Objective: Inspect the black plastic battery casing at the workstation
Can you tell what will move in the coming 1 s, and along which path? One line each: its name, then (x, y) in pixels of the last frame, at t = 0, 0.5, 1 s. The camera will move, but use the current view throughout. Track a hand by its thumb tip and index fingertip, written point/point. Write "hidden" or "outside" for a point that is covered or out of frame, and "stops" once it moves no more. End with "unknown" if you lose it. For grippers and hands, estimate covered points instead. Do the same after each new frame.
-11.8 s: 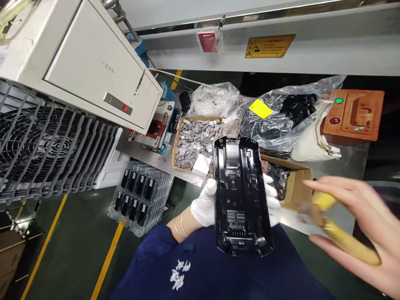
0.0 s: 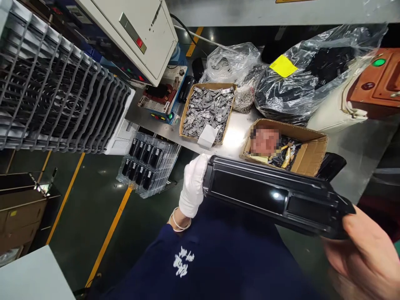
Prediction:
black plastic battery casing: (277, 195) (283, 204) (238, 178)
left hand: (207, 174)/(204, 156) (204, 179)/(202, 161) (200, 156)/(206, 159)

